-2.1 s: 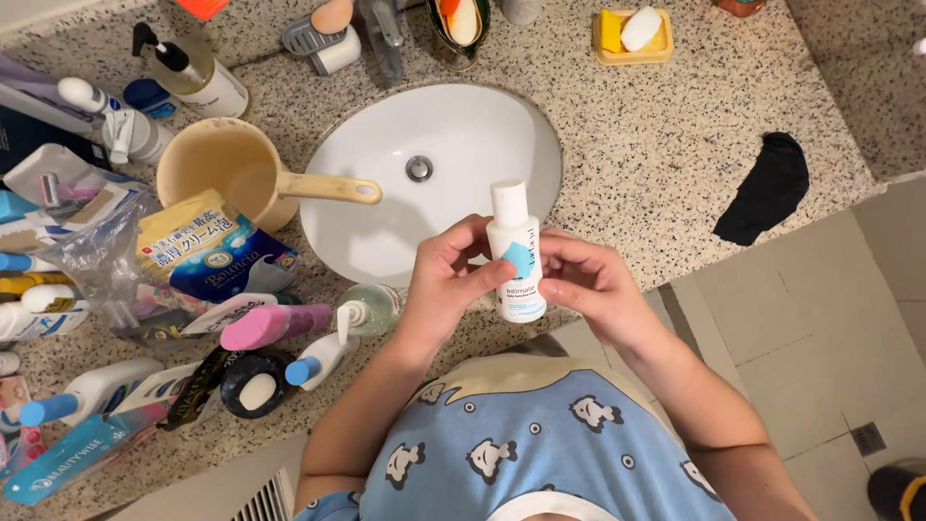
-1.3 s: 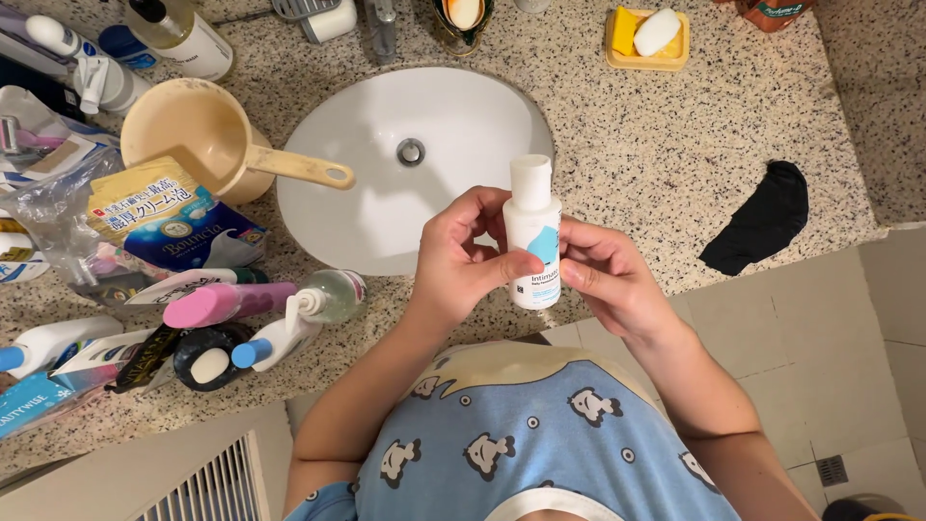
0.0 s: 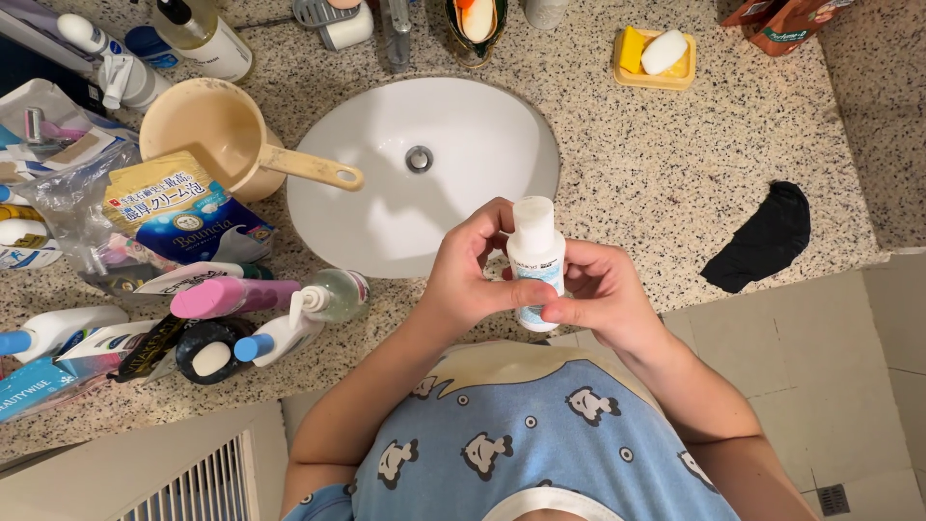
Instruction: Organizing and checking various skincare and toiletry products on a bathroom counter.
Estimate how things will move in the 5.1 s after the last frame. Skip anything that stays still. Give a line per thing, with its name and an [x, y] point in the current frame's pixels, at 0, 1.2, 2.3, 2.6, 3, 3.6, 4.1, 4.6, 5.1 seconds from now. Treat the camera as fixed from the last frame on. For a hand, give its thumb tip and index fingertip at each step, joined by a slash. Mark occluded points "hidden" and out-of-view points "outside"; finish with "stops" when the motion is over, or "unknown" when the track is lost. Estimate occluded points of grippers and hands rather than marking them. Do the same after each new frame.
small white bottle with blue label: [535, 266] [538, 257] [544, 258] [561, 283] [555, 257] [533, 255] [539, 266] [565, 263] [564, 267]
left hand: [552, 295]/[536, 239] [530, 244]/[547, 229] [529, 248]/[550, 248] [561, 320]/[566, 255] [558, 318]/[547, 217] [506, 245]/[534, 227] [513, 242]/[512, 224] [541, 290]/[547, 231] [546, 292]/[547, 236]
right hand: [546, 315]/[523, 256] [585, 266]/[513, 257] [574, 286]/[524, 267] [542, 311]/[538, 249] [538, 308]/[536, 262] [563, 267]/[561, 225] [554, 276]/[549, 253] [559, 263]/[578, 227] [556, 265]/[568, 223]

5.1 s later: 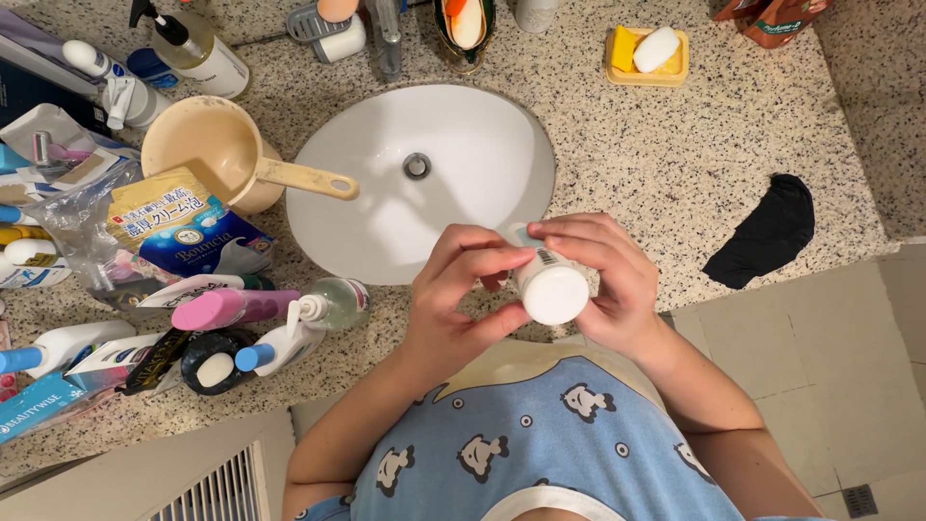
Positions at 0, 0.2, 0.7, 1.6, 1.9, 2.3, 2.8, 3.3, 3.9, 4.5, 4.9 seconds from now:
small white bottle with blue label: [546, 281] [542, 294] [521, 282] [512, 219] [513, 214] [515, 216] [515, 219] [525, 226] [548, 242] [523, 250] [453, 196]
left hand: [529, 306]/[525, 251] [530, 314]/[533, 249] [527, 296]/[501, 265] [520, 237]/[490, 209] [520, 229]/[490, 201] [523, 228]/[493, 204] [522, 233]/[493, 206] [532, 238]/[501, 214] [572, 353]/[525, 271] [517, 285]/[485, 265] [452, 231]/[431, 205]
right hand: [538, 278]/[547, 237] [562, 279]/[536, 250] [535, 282]/[527, 256] [516, 224]/[509, 194] [519, 217]/[509, 187] [523, 217]/[513, 187] [523, 219]/[514, 192] [530, 225]/[521, 199] [550, 261]/[537, 263] [568, 266]/[581, 199] [468, 194]/[463, 168]

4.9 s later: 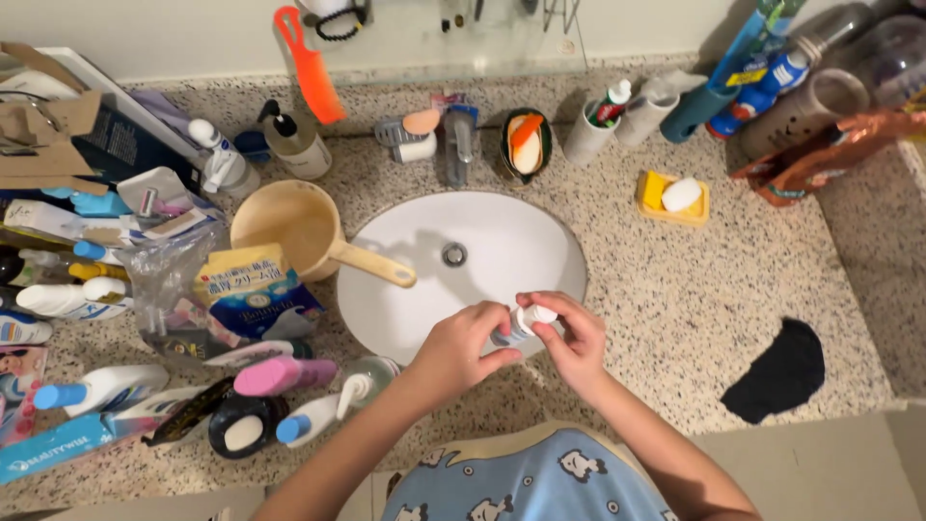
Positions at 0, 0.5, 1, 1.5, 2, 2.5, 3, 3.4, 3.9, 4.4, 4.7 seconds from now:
small white bottle with blue label: [521, 324] [508, 232] [506, 229] [487, 235] [470, 241] [455, 246] [470, 255] [481, 261] [470, 270] [463, 251] [467, 247]
beige plastic water dipper: [297, 233] [297, 233] [297, 233] [297, 233] [297, 233] [297, 233] [280, 282] [283, 287] [287, 287] [281, 306] [278, 312]
chrome faucet lever: [460, 139] [460, 139] [460, 139] [475, 156] [467, 156] [470, 149] stops
left hand: [516, 358]/[500, 329] [475, 248]/[479, 232] [507, 214]/[499, 221] [481, 188]/[494, 202] [470, 172]/[488, 187] [474, 159]/[496, 168] [490, 255]/[490, 263] [485, 222]/[472, 244] [482, 249]/[486, 250] [476, 268]/[456, 247] [473, 270]/[474, 267]
right hand: [533, 323]/[533, 300] [501, 235]/[501, 218] [503, 235]/[502, 222] [488, 258]/[482, 239] [471, 251]/[471, 242] [458, 247]/[455, 228] [471, 244]/[460, 234] [479, 235]/[472, 246] [481, 239]/[472, 244] [467, 232]/[458, 240] [464, 235]/[458, 229]

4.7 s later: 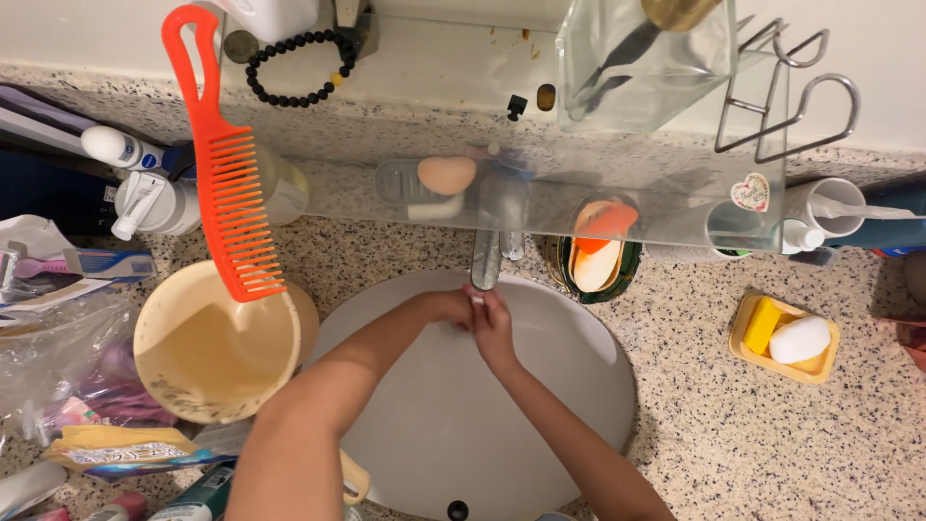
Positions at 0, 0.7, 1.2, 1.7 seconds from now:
small white bottle with blue label: [476, 302] [475, 313] [461, 308] [457, 317]
beige plastic water dipper: [226, 347] [229, 344] [217, 335] [210, 332]
left hand: [479, 324]/[481, 316] [476, 331]/[493, 313] [456, 287]/[482, 306] [480, 298]/[479, 320]
right hand: [473, 301]/[467, 290] [477, 302]/[481, 295] [470, 288]/[462, 274] [474, 305]/[483, 280]

